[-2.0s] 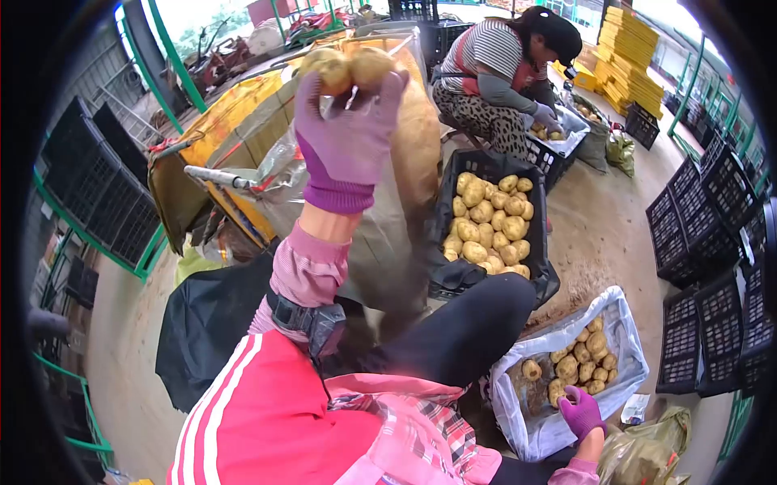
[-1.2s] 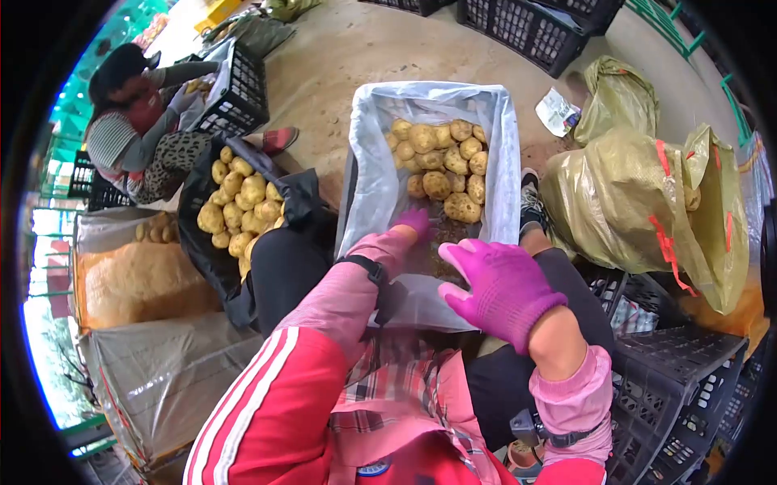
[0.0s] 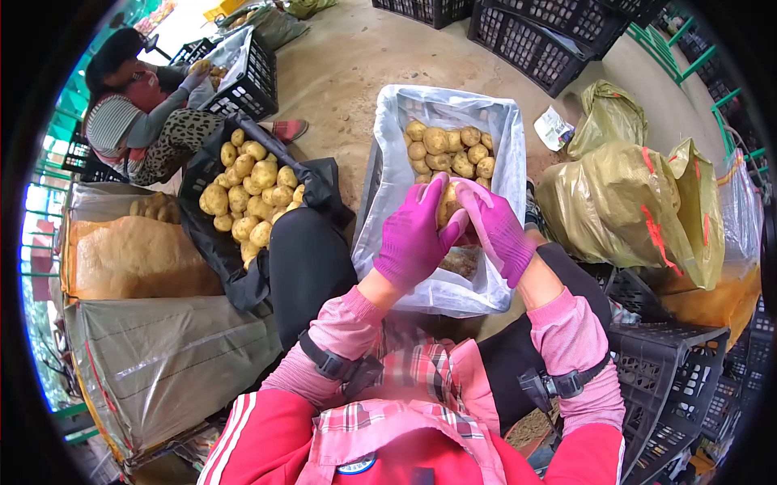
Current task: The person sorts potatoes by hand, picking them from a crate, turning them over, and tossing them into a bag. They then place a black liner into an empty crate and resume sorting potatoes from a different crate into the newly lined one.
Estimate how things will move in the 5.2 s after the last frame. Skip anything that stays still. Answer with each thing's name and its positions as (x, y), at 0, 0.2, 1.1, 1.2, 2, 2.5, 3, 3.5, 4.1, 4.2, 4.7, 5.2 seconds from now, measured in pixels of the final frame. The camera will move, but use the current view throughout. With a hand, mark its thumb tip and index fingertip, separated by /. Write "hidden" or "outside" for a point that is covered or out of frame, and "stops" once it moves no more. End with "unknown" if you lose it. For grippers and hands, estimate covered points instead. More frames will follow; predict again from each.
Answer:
smooth yellow potato: (447, 204) (460, 210) (431, 214) (424, 218) (422, 214) (426, 211) (425, 216) (424, 212) (384, 210) (333, 197) hidden hidden
left hand: (457, 216)/(443, 175) (449, 199)/(446, 181) (416, 202)/(425, 189) (416, 203)/(430, 195) (407, 201)/(408, 183) (415, 210)/(408, 182) (394, 196)/(395, 172) (400, 194)/(425, 199) (404, 218)/(397, 179) (353, 201)/(344, 169) (260, 211)/(247, 200) (383, 141)/(379, 119)
right hand: (462, 188)/(447, 188) (468, 189)/(456, 191) (437, 198)/(438, 189) (440, 197)/(437, 194) (418, 216)/(419, 187) (426, 204)/(424, 181) (438, 207)/(427, 185) (417, 241)/(424, 165) (440, 188)/(439, 173) (445, 181)/(442, 167) (413, 204)/(407, 184) (408, 248)/(400, 219)

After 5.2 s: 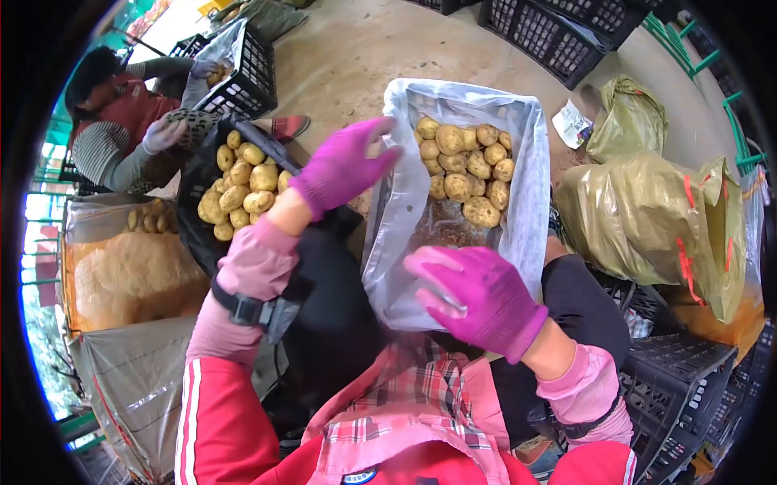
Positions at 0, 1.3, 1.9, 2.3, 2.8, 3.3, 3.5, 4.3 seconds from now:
left hand: (394, 153)/(387, 126) (424, 225)/(458, 216) (444, 257)/(450, 217) (463, 237)/(443, 202) (426, 233)/(424, 206) (419, 261)/(431, 255) (434, 270)/(443, 262) (462, 174)/(443, 163)
right hand: (427, 293)/(417, 262) (447, 222)/(442, 188) (460, 276)/(466, 205) (444, 282)/(471, 206) (444, 285)/(462, 212) unknown

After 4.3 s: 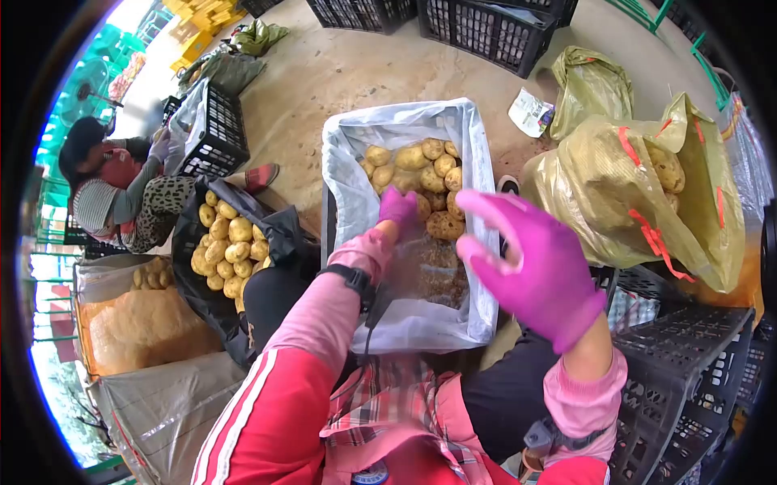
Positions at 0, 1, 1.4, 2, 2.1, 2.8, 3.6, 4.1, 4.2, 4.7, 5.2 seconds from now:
oval yellow potato: hidden (382, 236) (361, 261) (332, 269) (332, 274) hidden hidden hidden hidden hidden hidden
large yellow potato: hidden hidden hidden hidden hidden hidden hidden (418, 193) (414, 186) (318, 265) (320, 251)
left hand: (412, 194)/(395, 186) (339, 230)/(399, 217) (320, 257)/(353, 221) (306, 274)/(306, 225) (327, 282)/(318, 230) (223, 297)/(212, 290) (431, 195)/(411, 194) (415, 184)/(412, 184) (403, 183)/(404, 174) (309, 278)/(294, 221) (351, 276)/(322, 224)
right hand: (467, 243)/(471, 198) (361, 270)/(387, 182) (347, 282)/(356, 215) (341, 296)/(336, 226) (348, 276)/(340, 234) (367, 239)/(365, 217) (477, 176)/(467, 154) (517, 175)/(497, 149) (471, 192)/(471, 157) (334, 255)/(330, 212) (317, 301)/(340, 201)

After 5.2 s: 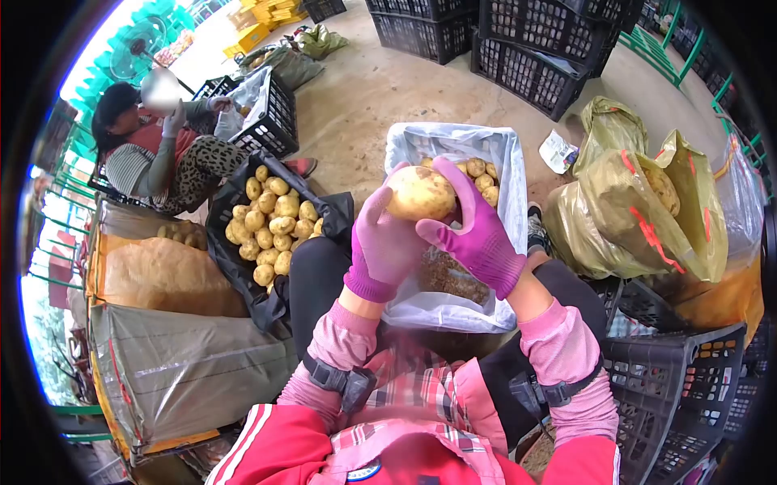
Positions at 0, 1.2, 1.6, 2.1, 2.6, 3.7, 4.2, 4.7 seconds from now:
large yellow potato: (420, 195) (412, 202) (412, 209) (408, 225) (388, 228) (298, 206) stops
left hand: (436, 222)/(419, 181) (414, 213)/(398, 169) (411, 199)/(396, 159) (423, 220)/(422, 201) (380, 211)/(388, 193) (301, 197)/(290, 194) (273, 209)/(263, 198) (255, 204)/(238, 194)
right hand: (421, 222)/(443, 163) (455, 178)/(428, 173) (433, 219)/(420, 174) (401, 235)/(398, 199) (403, 187)/(396, 175) (416, 186)/(414, 178) (410, 194)/(406, 184) (407, 183)/(405, 178)

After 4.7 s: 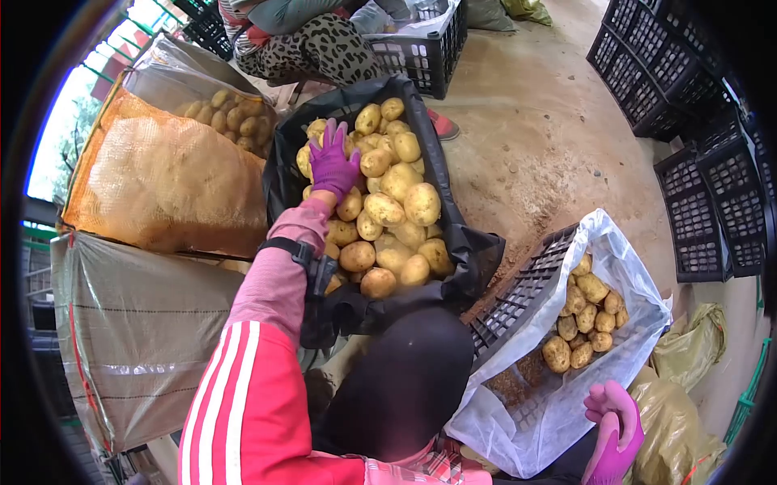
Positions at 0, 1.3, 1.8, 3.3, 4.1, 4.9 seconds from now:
large dirt-patched potato: hidden hidden hidden (636, 391) (594, 484) (599, 466)
left hand: (361, 149)/(347, 121) (383, 138)/(382, 108) (340, 167)/(316, 143) (632, 403)/(647, 367) outside/(607, 445) (580, 467)/(599, 425)
right hand: (606, 412)/(606, 386) (611, 408)/(610, 381) (588, 403)/(591, 374) outside/(664, 458) outside/(628, 463) outside/(635, 465)

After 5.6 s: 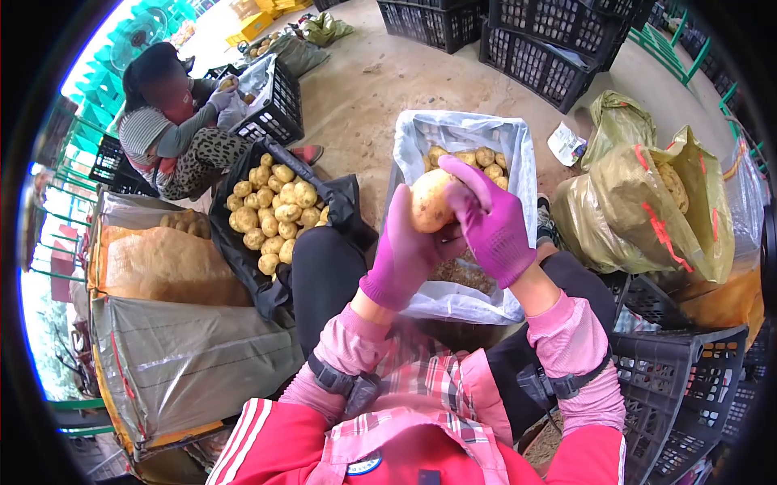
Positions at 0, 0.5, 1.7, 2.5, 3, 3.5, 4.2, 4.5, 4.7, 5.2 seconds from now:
large dirt-patched potato: (433, 200) (427, 199) (417, 197) (411, 205) (418, 204) (425, 202) (416, 203) (428, 216) (413, 206) (446, 270)
left hand: (411, 190)/(448, 187) (422, 181)/(424, 172) (414, 185)/(409, 166) (379, 188)/(409, 176) (423, 204)/(417, 179) (411, 197)/(422, 187) (405, 194)/(408, 178) (414, 196)/(417, 176) (398, 189)/(415, 170) (424, 250)/(442, 230)
right hand: (443, 196)/(449, 158) (432, 225)/(434, 170) (426, 223)/(425, 164) (410, 205)/(413, 177) (402, 193)/(406, 155) (411, 179)/(410, 164) (409, 189)/(413, 166) (445, 147)/(429, 166) (434, 159)/(423, 157) (433, 284)/(462, 236)

